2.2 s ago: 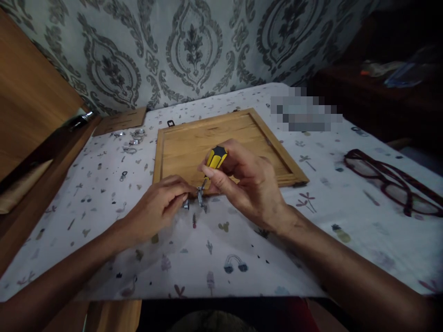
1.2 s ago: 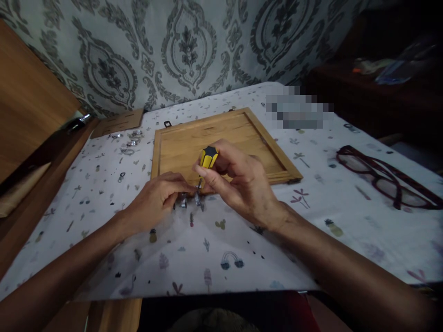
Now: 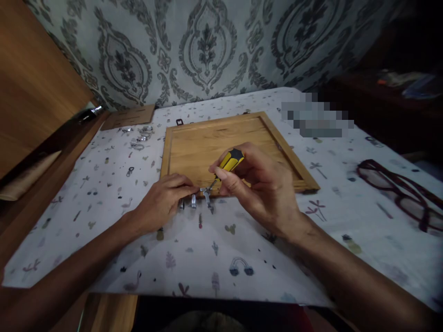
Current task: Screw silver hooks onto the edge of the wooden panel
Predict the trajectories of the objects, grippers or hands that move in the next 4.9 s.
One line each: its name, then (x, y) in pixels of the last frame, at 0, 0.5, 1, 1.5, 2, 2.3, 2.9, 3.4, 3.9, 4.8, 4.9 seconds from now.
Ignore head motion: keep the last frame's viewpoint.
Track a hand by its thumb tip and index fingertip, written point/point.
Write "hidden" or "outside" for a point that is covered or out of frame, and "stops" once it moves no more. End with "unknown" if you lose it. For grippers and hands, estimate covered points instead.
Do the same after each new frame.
right hand: (214, 172)/(222, 175) (214, 172)/(222, 176) (210, 174)/(218, 171) (208, 177)/(218, 174) stops

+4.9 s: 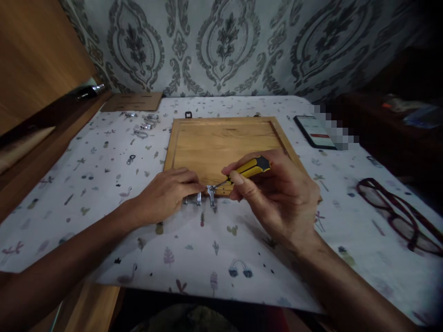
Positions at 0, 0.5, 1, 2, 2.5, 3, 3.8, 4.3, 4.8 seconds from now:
yellow and black screwdriver: (243, 172) (262, 162) (260, 161) (257, 158) (254, 160) (251, 162) (237, 161) (224, 154) (244, 156)
right hand: (230, 175)/(234, 174) (248, 163)/(258, 164) (244, 161)/(254, 163) (252, 156)/(257, 153) (246, 160)/(253, 156) (240, 171)/(250, 153) (228, 166)/(239, 147) (212, 157)/(226, 154) (224, 159)/(243, 160)

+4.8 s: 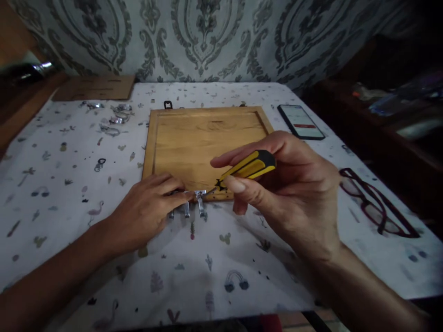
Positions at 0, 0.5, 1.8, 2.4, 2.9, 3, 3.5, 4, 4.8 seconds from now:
yellow and black screwdriver: (242, 172) (254, 165) (255, 162) (262, 162) (260, 162) (258, 162) (251, 167) (250, 169) (259, 172)
right hand: (216, 178)/(240, 174) (252, 169)/(244, 167) (243, 155)/(259, 168) (255, 153)/(261, 166) (248, 155)/(260, 169) (246, 156)/(259, 168) (240, 167)/(246, 167) (237, 179)/(245, 164) (241, 181)/(255, 173)

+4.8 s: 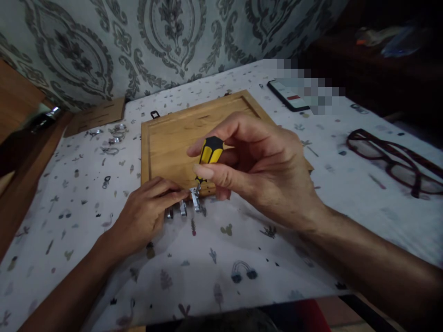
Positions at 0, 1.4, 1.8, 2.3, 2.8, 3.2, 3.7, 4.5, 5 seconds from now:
yellow and black screwdriver: (208, 160) (210, 149) (208, 151) (200, 153) (202, 157) (206, 157) (214, 149) (207, 157) (195, 163)
right hand: (187, 172)/(209, 161) (201, 137)/(213, 142) (197, 141)/(211, 144) (196, 150)/(193, 136) (188, 165)/(196, 144) (187, 165)/(210, 153) (200, 144)/(207, 152) (188, 163)/(206, 161) (182, 172)/(193, 160)

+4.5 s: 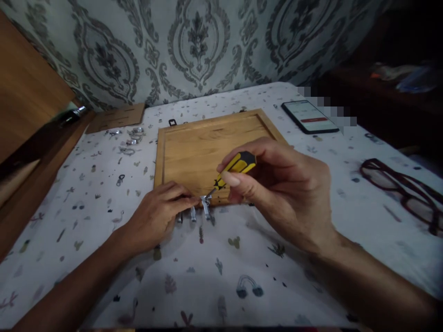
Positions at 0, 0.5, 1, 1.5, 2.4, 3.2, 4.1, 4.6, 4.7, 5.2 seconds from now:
yellow and black screwdriver: (233, 171) (221, 174) (233, 170) (230, 172) (229, 177) (229, 169) (224, 171) (226, 173) (222, 169) (239, 165)
right hand: (217, 173)/(230, 173) (209, 181)/(217, 171) (215, 177)/(237, 175) (215, 177)/(235, 179) (208, 187)/(239, 179) (212, 174)/(237, 170) (213, 175)/(222, 176) (209, 177)/(233, 173) (208, 177)/(227, 171) (218, 161)/(239, 167)

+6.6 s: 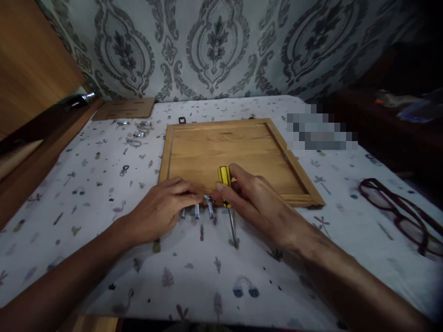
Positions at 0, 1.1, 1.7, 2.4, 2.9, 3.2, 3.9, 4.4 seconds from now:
yellow and black screwdriver: (226, 192) (226, 193) (236, 183) (249, 167) (244, 169) (241, 170) (221, 167) (213, 171)
left hand: (183, 198)/(206, 203) (181, 197)/(206, 199) (182, 197)/(205, 203) (181, 198)/(206, 200) (179, 198)/(206, 202) (183, 198)/(206, 203) (185, 202)/(203, 208) (189, 202)/(199, 212)
right hand: (212, 181)/(232, 190) (214, 182)/(231, 190) (223, 170)/(238, 180) (241, 161)/(252, 170) (230, 168)/(244, 172) (227, 173)/(238, 171) (206, 168)/(223, 158) (201, 162)/(222, 162)

